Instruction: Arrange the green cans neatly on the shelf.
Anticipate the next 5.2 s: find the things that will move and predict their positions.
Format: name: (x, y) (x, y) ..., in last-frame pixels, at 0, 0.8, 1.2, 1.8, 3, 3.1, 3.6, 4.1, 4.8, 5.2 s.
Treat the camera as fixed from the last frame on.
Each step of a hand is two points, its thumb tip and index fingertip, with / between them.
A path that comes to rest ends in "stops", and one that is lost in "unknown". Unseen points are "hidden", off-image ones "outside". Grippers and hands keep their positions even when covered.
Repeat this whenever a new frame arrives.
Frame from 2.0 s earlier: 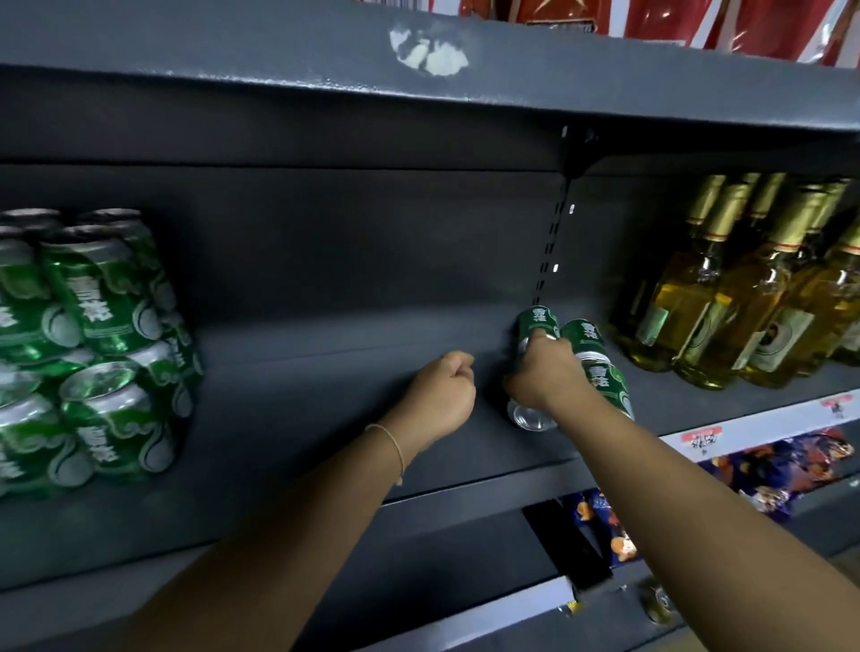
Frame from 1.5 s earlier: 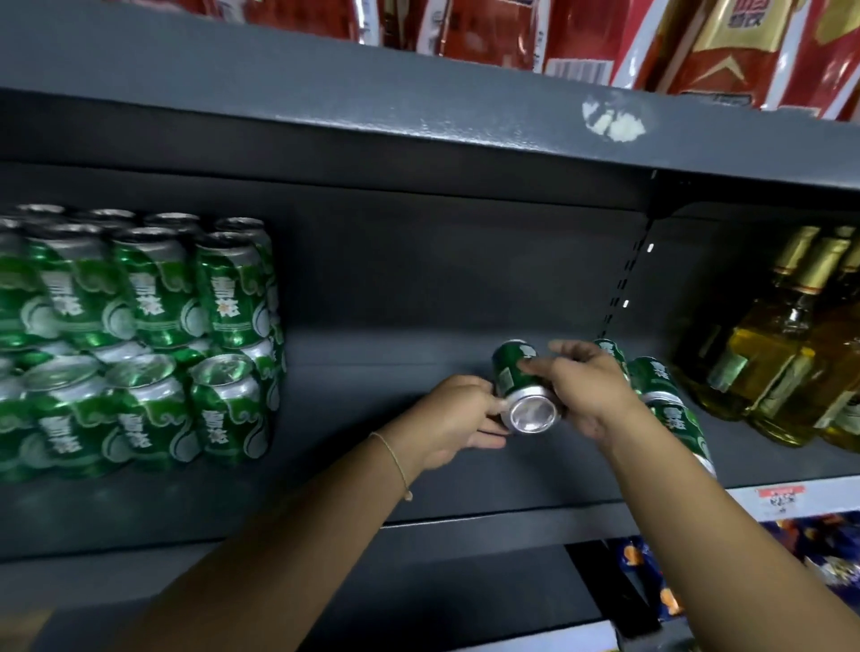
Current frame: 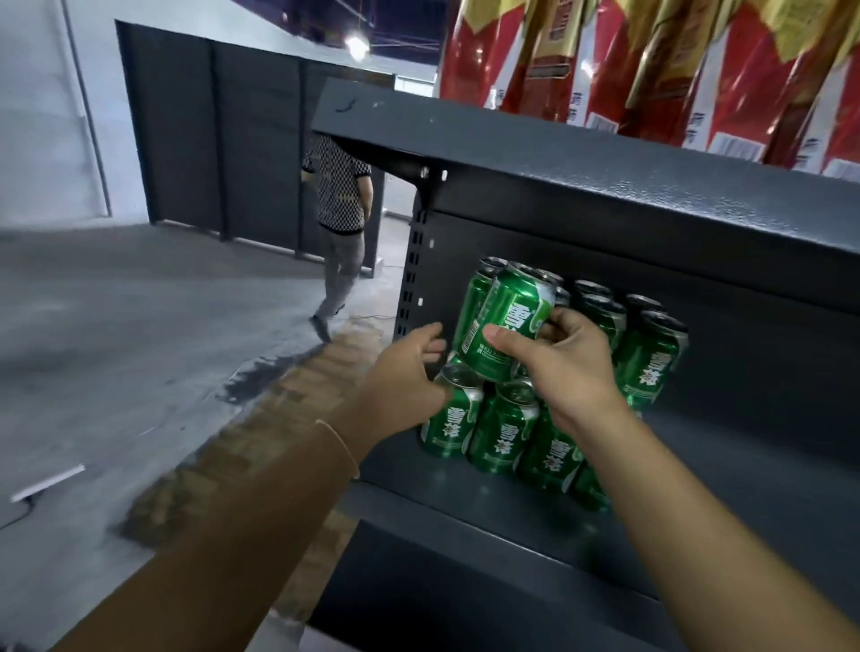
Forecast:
green beer can: (507, 323) (474, 332) stops
green beer can: hidden hidden hidden hidden outside outside outside outside (734, 430) (602, 367)
left hand: (454, 393)/(435, 324) (471, 388)/(460, 351) (449, 391)/(440, 379) (627, 385)/(644, 330) outside outside outside outside (726, 507)/(721, 438) (575, 440)/(560, 377)
right hand: (484, 334)/(514, 321) (445, 338)/(482, 318) (468, 332)/(515, 302) (694, 364)/(692, 345) outside outside outside outside (723, 449)/(715, 425) (577, 386)/(601, 362)

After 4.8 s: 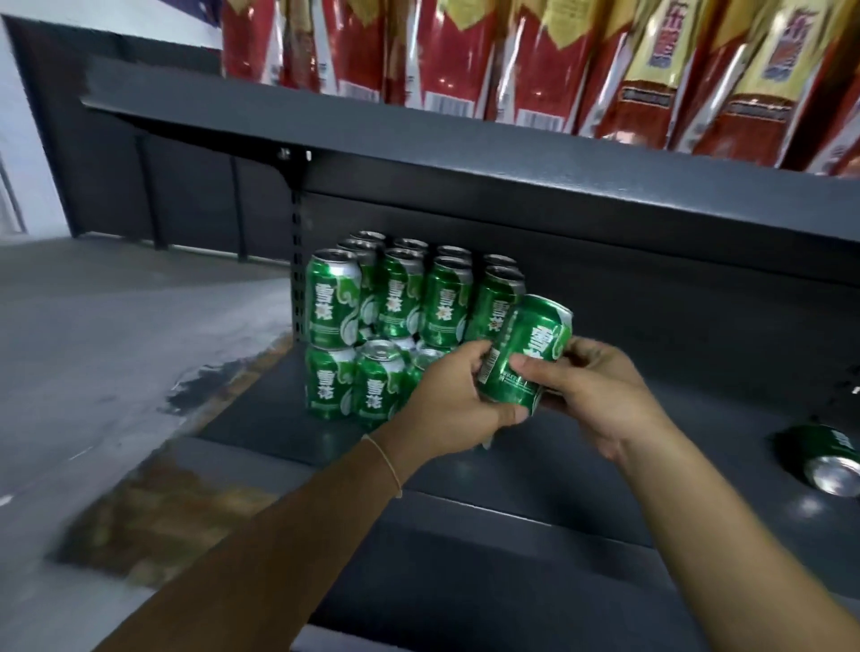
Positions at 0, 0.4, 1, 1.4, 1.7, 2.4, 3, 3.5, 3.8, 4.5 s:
green beer can: (524, 352) (422, 313) (394, 309) (391, 307) stops
left hand: (523, 417)/(517, 361) (400, 378)/(393, 327) (351, 383)/(354, 334) (348, 387)/(355, 340) (351, 385)/(356, 341) (349, 386)/(356, 344) (368, 372)/(382, 347) (564, 384)/(578, 365) (693, 410)/(702, 392) (761, 434)/(763, 420)
right hand: (514, 369)/(520, 352) (403, 331)/(430, 310) (373, 321)/(417, 291) (369, 320)/(415, 293) (368, 318)/(422, 285) (363, 324)/(414, 293) (412, 324)/(436, 296) (634, 369)/(638, 349) (786, 404)/(790, 389) (830, 436)/outside

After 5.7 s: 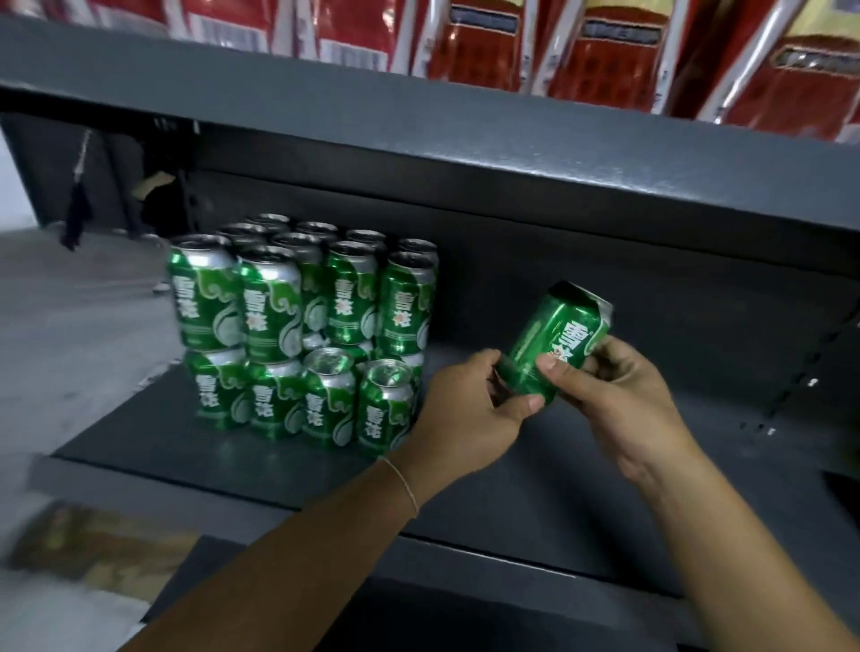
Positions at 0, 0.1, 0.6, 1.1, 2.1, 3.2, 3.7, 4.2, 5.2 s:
green beer can: (554, 343) (520, 334) (354, 317) (330, 311) stops
green beer can: outside outside outside outside outside outside outside outside (814, 452)
left hand: (537, 397)/(525, 376) (506, 392)/(495, 369) (347, 373)/(333, 329) (302, 395)/(302, 361) (307, 401)/(308, 362) (302, 381)/(311, 368) (509, 407)/(515, 371) (770, 455)/(769, 420) (759, 464)/(754, 436)
right hand: (545, 366)/(550, 340) (509, 364)/(518, 333) (342, 341)/(388, 309) (312, 333)/(373, 305) (309, 339)/(363, 301) (333, 334)/(380, 295) (555, 372)/(569, 352) outside (821, 449)/(800, 453)

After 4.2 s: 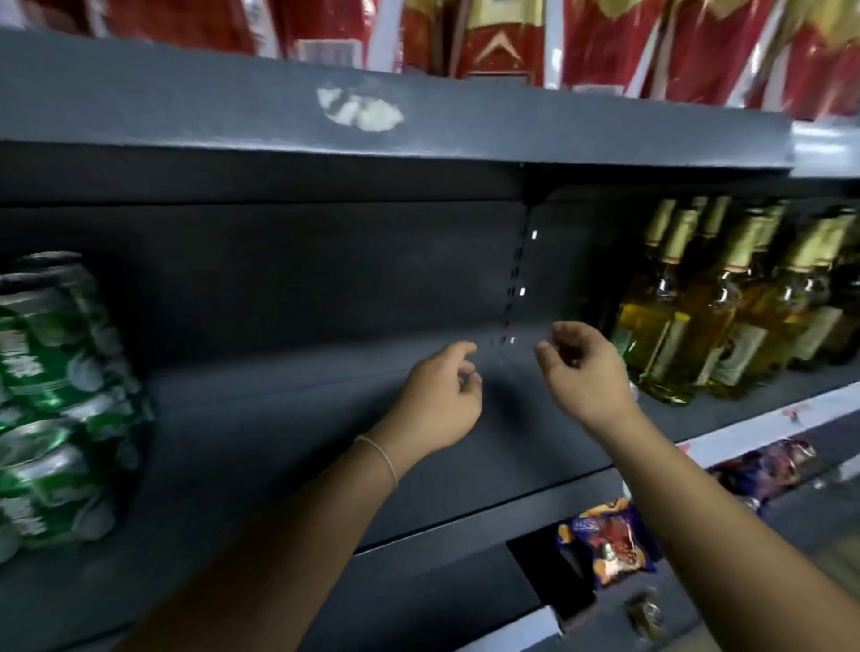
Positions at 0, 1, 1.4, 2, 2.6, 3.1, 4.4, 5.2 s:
green beer can: (506, 388) (528, 347) (373, 344) outside outside outside outside (3, 381)
left hand: (475, 371)/(475, 340) (481, 379)/(479, 355) (399, 382)/(374, 361) (110, 444)/(56, 362) outside outside outside (44, 472)/(75, 472)
right hand: (540, 342)/(551, 327) (520, 348)/(515, 355) (384, 363)/(381, 348) (56, 410)/(120, 343) outside/(20, 353) outside/(14, 359) outside/(29, 395) (127, 398)/(144, 352)

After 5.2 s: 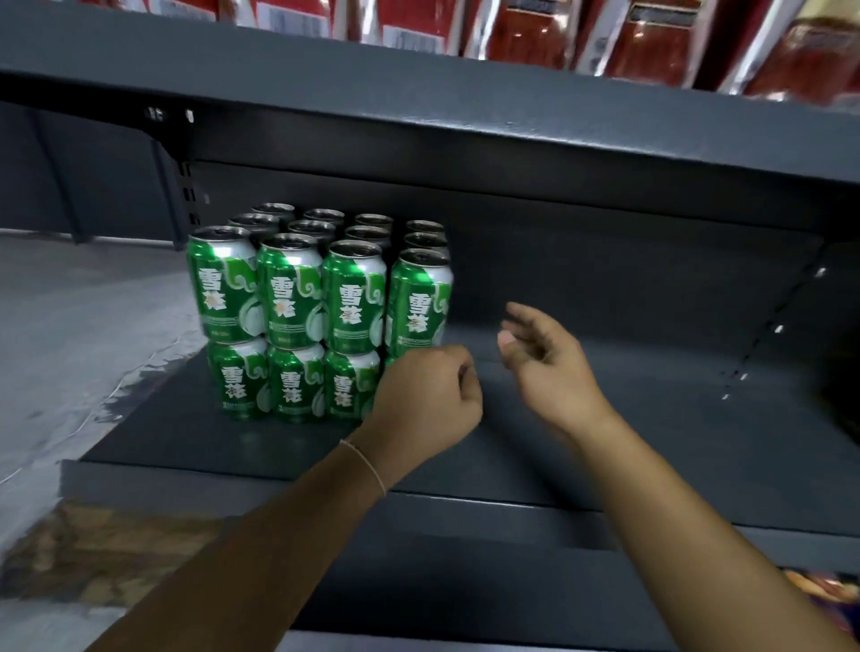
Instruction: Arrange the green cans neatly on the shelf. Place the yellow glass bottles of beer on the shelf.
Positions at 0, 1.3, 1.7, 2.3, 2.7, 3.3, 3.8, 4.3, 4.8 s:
yellow glass beer bottle: outside outside outside outside outside (786, 353) (620, 338) (551, 325) (529, 314)
left hand: (470, 372)/(469, 378) outside outside outside outside (835, 380)/(770, 339) (646, 367)/(636, 338) (579, 340)/(566, 324) (531, 339)/(524, 321)
right hand: (500, 337)/(505, 307) outside outside outside outside (796, 280)/(834, 274) (632, 256)/(665, 254) (557, 254)/(571, 258) (531, 385)/(531, 356)

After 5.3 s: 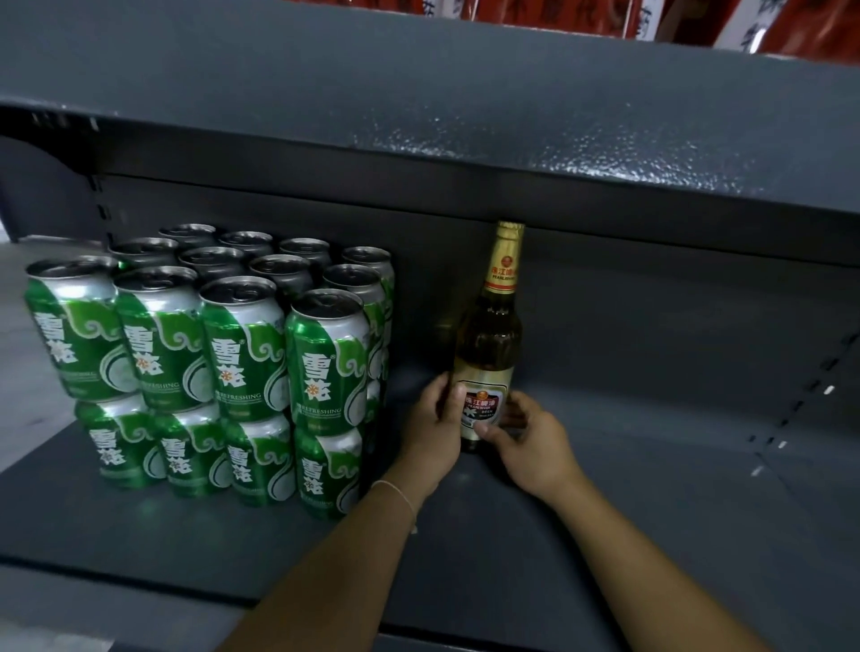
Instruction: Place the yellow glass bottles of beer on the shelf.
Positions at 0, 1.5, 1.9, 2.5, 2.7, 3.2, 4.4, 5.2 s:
yellow glass beer bottle: outside outside outside outside outside outside (565, 412) (489, 391)
left hand: (462, 382)/(459, 369) (538, 354)/(539, 349) (816, 381)/(805, 367) outside outside outside (495, 435)/(525, 434) (445, 454)/(461, 412)
right hand: (480, 427)/(488, 397) (594, 379)/(602, 356) outside outside outside outside (548, 475)/(570, 398) (503, 442)/(515, 381)

